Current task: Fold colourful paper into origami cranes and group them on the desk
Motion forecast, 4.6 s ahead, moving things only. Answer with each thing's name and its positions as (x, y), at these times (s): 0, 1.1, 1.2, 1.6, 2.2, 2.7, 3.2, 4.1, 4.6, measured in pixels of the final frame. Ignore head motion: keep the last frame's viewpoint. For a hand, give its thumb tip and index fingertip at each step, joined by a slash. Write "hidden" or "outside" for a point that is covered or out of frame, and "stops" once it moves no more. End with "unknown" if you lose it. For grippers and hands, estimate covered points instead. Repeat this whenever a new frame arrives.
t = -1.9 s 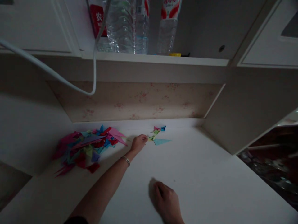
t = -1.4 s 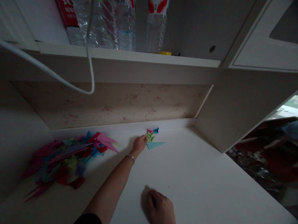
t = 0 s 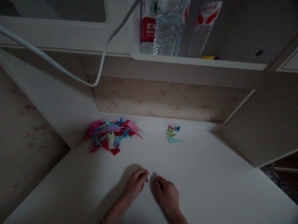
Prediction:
right hand: (157, 179)/(155, 185) (152, 185)/(149, 188) (152, 185)/(149, 189) (152, 185)/(149, 189) (158, 165)/(156, 170) (166, 148)/(166, 144) (167, 144)/(167, 145) (161, 141)/(162, 140) (137, 131)/(138, 129)

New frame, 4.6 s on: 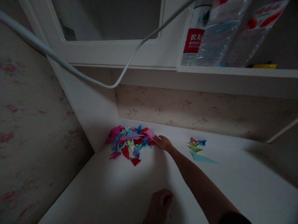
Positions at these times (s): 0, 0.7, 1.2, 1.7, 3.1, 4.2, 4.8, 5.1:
pink folded paper triangle: (152, 134) (154, 132) (167, 175) (170, 185) (173, 188) stops
left hand: (173, 197)/(175, 206) (172, 196)/(175, 204) (171, 192)/(172, 197) (174, 199)/(175, 208) (177, 201)/(178, 209) stops
right hand: (157, 141)/(158, 139) (159, 139)/(158, 141) (179, 198)/(174, 194) (179, 210)/(173, 209) (181, 209)/(174, 204) stops

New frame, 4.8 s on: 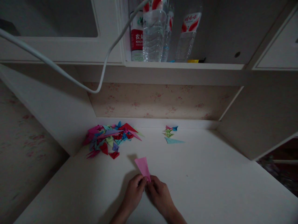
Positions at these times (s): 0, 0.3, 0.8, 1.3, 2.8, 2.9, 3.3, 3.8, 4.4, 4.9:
pink folded paper triangle: (143, 167) (143, 167) (143, 167) (144, 168) hidden hidden (175, 140) stops
left hand: (147, 176)/(148, 183) (147, 176)/(148, 183) (146, 177)/(149, 183) (147, 178)/(149, 185) (150, 175)/(148, 187) (150, 175)/(148, 188) (150, 176)/(149, 187) (149, 177)/(149, 187) (150, 183)/(151, 192) (136, 168)/(137, 172)

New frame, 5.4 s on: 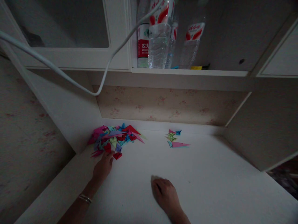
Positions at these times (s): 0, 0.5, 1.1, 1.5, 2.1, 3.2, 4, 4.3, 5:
red paper crane: (117, 156) (131, 160) (153, 181) stops
left hand: (112, 158)/(114, 153) (128, 162)/(128, 166) (149, 179)/(150, 186) (149, 179)/(150, 185) (149, 179)/(151, 185) (149, 179)/(150, 185) (149, 180)/(150, 185) (149, 179)/(151, 184) (150, 176)/(152, 177)
right hand: (156, 183)/(153, 187) (156, 182)/(153, 184) (158, 178)/(157, 185) (159, 177)/(157, 184) (159, 177)/(157, 185) (160, 177)/(156, 182) (159, 178)/(156, 182) (159, 178)/(156, 182) (162, 177)/(160, 185)

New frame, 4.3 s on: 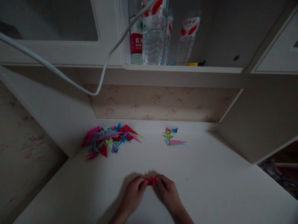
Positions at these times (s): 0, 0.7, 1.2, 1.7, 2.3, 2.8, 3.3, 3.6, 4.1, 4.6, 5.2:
red paper crane: (151, 181) (152, 181) (157, 173) (172, 138) (176, 133) stops
left hand: (146, 180)/(148, 184) (147, 177)/(149, 177) (153, 164)/(154, 169) (168, 136)/(168, 137) (174, 130)/(173, 132) (174, 132)/(171, 130) (166, 139)/(167, 140) (148, 159)/(149, 161) (135, 166)/(136, 169) (138, 170)/(140, 174) (138, 171)/(140, 175)
right hand: (157, 177)/(154, 182) (159, 177)/(158, 185) (164, 172)/(159, 176) (161, 172)/(159, 181) (157, 174)/(157, 183) (158, 174)/(158, 184) (158, 176)/(158, 185) (157, 177)/(156, 184) (153, 180)/(152, 187) (150, 181)/(150, 186) (151, 181)/(150, 185)

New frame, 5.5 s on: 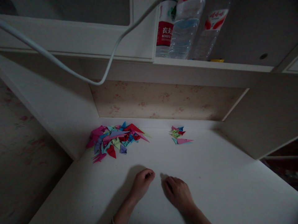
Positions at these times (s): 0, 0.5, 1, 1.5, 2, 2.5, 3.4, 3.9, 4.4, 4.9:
red paper crane: (136, 137) (136, 137) (136, 137) (136, 137) (138, 138) (155, 171) (160, 171) stops
left hand: (155, 173)/(156, 176) (155, 173)/(156, 175) (155, 175)/(156, 177) (154, 175)/(156, 177) (153, 172)/(154, 174) (152, 166)/(153, 166) (158, 170)/(158, 170) (161, 172)/(160, 174) stops
right hand: (167, 182)/(166, 185) (167, 181)/(167, 186) (162, 169)/(161, 175) unknown

